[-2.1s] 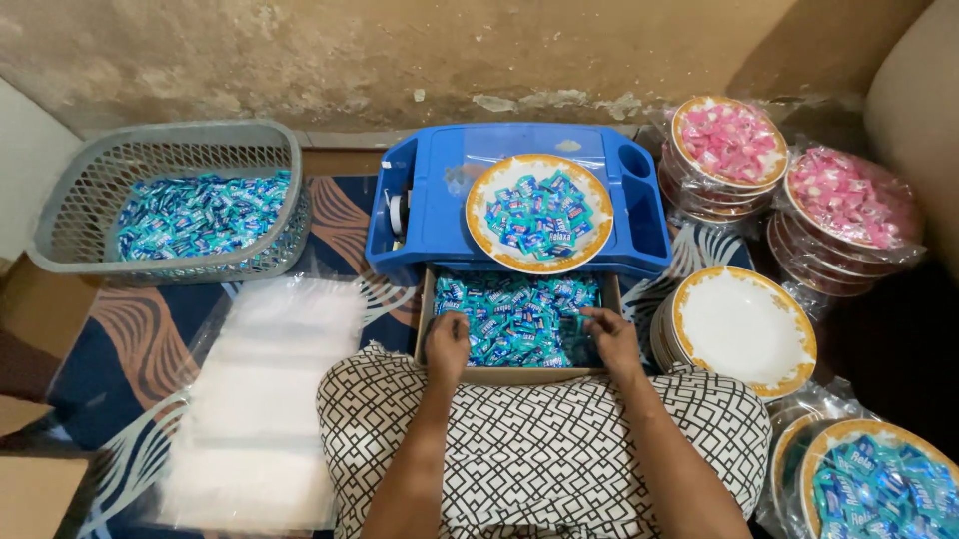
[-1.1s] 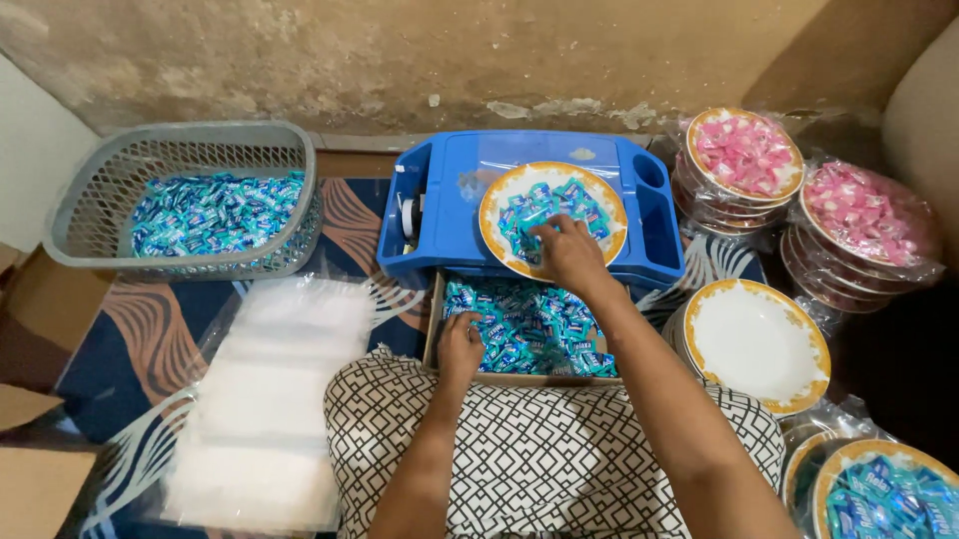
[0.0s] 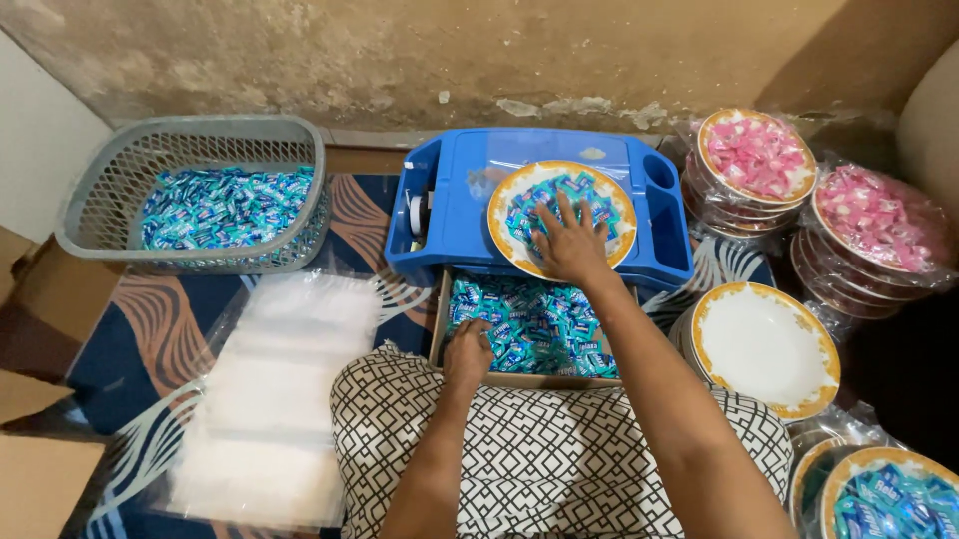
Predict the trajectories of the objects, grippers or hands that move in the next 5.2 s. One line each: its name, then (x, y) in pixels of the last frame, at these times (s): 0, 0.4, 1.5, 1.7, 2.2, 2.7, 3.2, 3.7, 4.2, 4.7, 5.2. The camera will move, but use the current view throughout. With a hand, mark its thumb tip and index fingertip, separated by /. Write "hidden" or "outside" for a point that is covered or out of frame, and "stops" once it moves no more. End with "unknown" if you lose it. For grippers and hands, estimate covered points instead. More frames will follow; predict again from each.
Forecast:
blue wrapped candy: hidden hidden (476, 315) (518, 252) hidden hidden hidden hidden hidden hidden hidden
blue wrapped candy: hidden hidden (604, 309) (601, 253) hidden hidden hidden hidden hidden hidden hidden
blue wrapped candy: hidden hidden hidden hidden hidden (495, 330) (549, 255) hidden hidden hidden hidden
blue wrapped candy: hidden hidden hidden hidden hidden (598, 326) (610, 260) hidden hidden hidden hidden
blue wrapped candy: hidden hidden hidden hidden hidden hidden hidden hidden (585, 342) (601, 323) hidden
left hand: (482, 337)/(491, 328) (484, 335)/(490, 323) (481, 321)/(486, 308) (525, 259)/(533, 249) (481, 330)/(480, 308) (501, 328)/(506, 328) (531, 255)/(552, 245) (492, 336)/(494, 311) (507, 330)/(504, 322) (498, 313)/(499, 306) (501, 236)/(516, 222)
right hand: (537, 234)/(538, 208) (591, 288)/(572, 290) (603, 315)/(598, 297) (607, 263)/(599, 245) (589, 357)/(582, 332) (593, 331)/(589, 313) (622, 262)/(617, 247) (590, 373)/(581, 349) (576, 346)/(574, 333) (595, 316)/(593, 310) (634, 250)/(621, 240)

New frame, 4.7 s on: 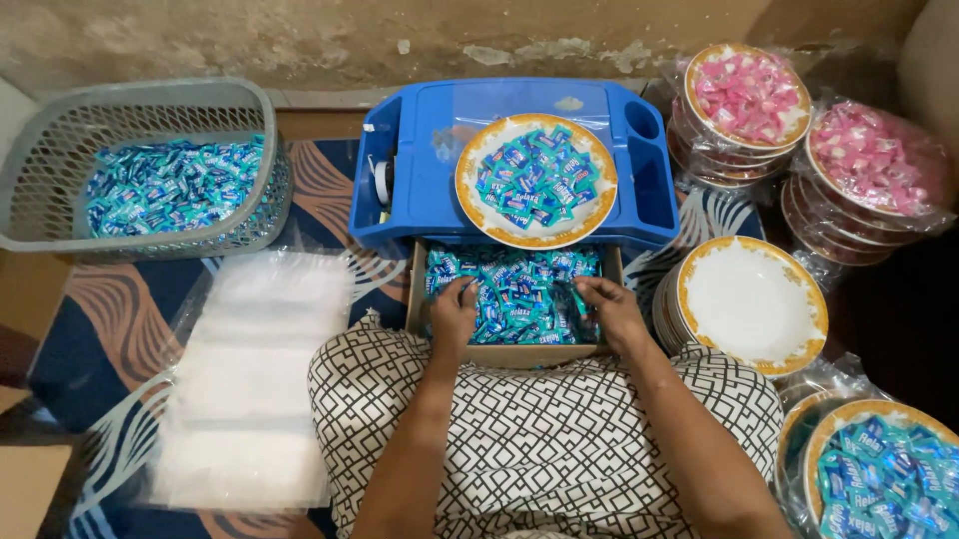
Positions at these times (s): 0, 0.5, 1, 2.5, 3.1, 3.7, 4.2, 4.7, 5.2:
blue wrapped candy: hidden hidden hidden hidden hidden (455, 301) (504, 211) hidden hidden
left hand: (474, 287)/(475, 279) (468, 207)/(482, 190) (455, 280)/(442, 254) (497, 228)/(512, 219) (474, 321)/(478, 308) (455, 309)/(463, 296) (501, 209)/(510, 200) (457, 297)/(465, 288) (461, 302)/(465, 292)
right hand: (576, 285)/(575, 278) (614, 215)/(599, 205) (566, 282)/(578, 256) (574, 229)/(574, 210) (560, 336)/(559, 314) (577, 293)/(571, 301) (555, 220)/(554, 210) (515, 216)/(512, 207) (520, 215)/(510, 204)

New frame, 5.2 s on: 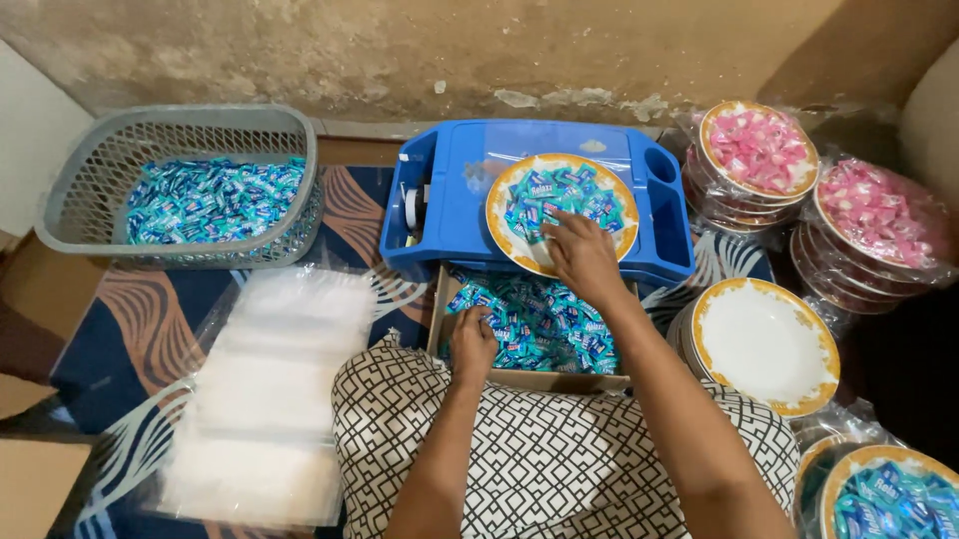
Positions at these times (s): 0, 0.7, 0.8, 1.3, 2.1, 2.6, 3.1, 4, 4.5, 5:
blue wrapped candy: hidden hidden (582, 333) (610, 288) hidden hidden hidden hidden hidden hidden
blue wrapped candy: hidden hidden hidden hidden hidden (599, 336) (616, 312) hidden hidden hidden
blue wrapped candy: hidden hidden hidden hidden hidden hidden hidden hidden (590, 334) (620, 284)
left hand: (483, 322)/(489, 313) (497, 341)/(505, 331) (498, 335)/(506, 330) (511, 286)/(517, 274) (493, 348)/(498, 331) (494, 339)/(503, 333) (476, 311)/(481, 299) (478, 345)/(475, 328) (480, 329)/(489, 322) (479, 279)/(478, 269)
right hand: (550, 242)/(541, 231) (581, 353)/(578, 337) (581, 337)/(581, 333) (604, 295)/(604, 279) (576, 361)/(569, 341) (578, 334)/(577, 323) (613, 310)/(615, 300) (577, 357)/(580, 350) (589, 334)/(585, 324) (620, 296)/(622, 270)

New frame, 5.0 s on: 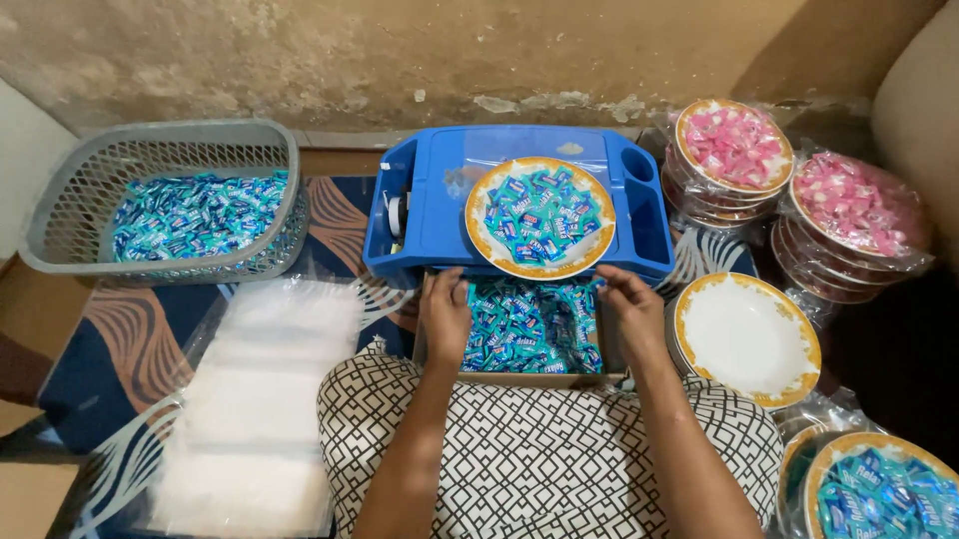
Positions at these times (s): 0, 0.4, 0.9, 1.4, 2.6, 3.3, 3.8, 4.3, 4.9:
blue wrapped candy: hidden hidden hidden (587, 318) (582, 242) hidden hidden hidden hidden
blue wrapped candy: hidden hidden hidden hidden hidden hidden hidden (574, 339) (600, 258)
left hand: (462, 281)/(461, 272) (473, 246)/(473, 235) (476, 353)/(479, 331) (470, 321)/(479, 311) (514, 240)/(530, 220) (462, 316)/(469, 308) (462, 328)/(463, 314) (477, 339)/(485, 335) (493, 254)/(506, 236)
right hand: (600, 292)/(601, 266) (600, 264)/(588, 253) (567, 351)/(563, 340) (582, 324)/(580, 307) (581, 250)/(572, 230) (528, 257)/(514, 244) (580, 298)/(564, 291) (572, 348)/(568, 333) (588, 260)/(588, 248)

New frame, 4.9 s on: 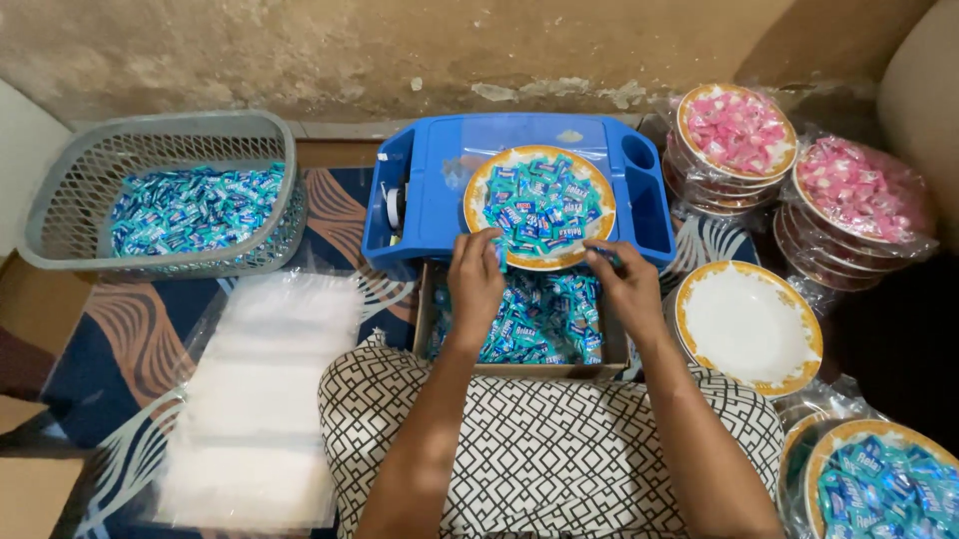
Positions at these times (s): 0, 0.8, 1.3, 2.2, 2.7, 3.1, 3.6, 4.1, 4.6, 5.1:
left hand: (489, 248)/(503, 230) (469, 347)/(469, 330) (475, 308)/(476, 304) (471, 342)/(468, 327) (471, 334)/(481, 324) (461, 331)/(479, 318) (467, 285)/(482, 274) (457, 293)/(465, 275) (469, 340)/(477, 329) (473, 317)/(468, 319)
right hand: (586, 254)/(586, 241) (567, 351)/(562, 331) (576, 315)/(573, 301) (564, 348)/(567, 330) (564, 341)/(560, 331) (567, 334)/(567, 330) (593, 287)/(596, 281) (589, 293)/(587, 287) (568, 332)/(561, 327) (590, 308)/(581, 298)

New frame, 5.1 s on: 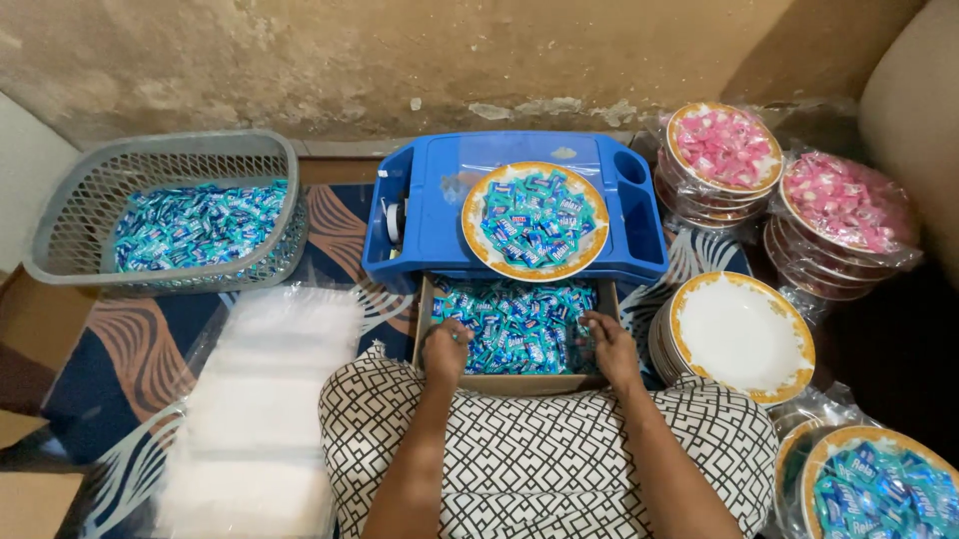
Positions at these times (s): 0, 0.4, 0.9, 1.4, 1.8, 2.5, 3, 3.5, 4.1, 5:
left hand: (471, 333)/(466, 335) (509, 249)/(529, 225) (470, 359)/(464, 339) (468, 335)/(468, 330) (502, 256)/(502, 219) (466, 339)/(467, 318) (467, 341)/(468, 322) (472, 356)/(482, 350) (461, 305)/(474, 284) (469, 362)/(470, 347)
right hand: (587, 323)/(578, 313) (582, 245)/(572, 221) (571, 363)/(569, 347) (579, 338)/(571, 322) (576, 258)/(569, 238) (513, 250)/(511, 232) (573, 287)/(554, 283) (573, 364)/(559, 353) (607, 309)/(599, 289) (570, 367)/(564, 349)

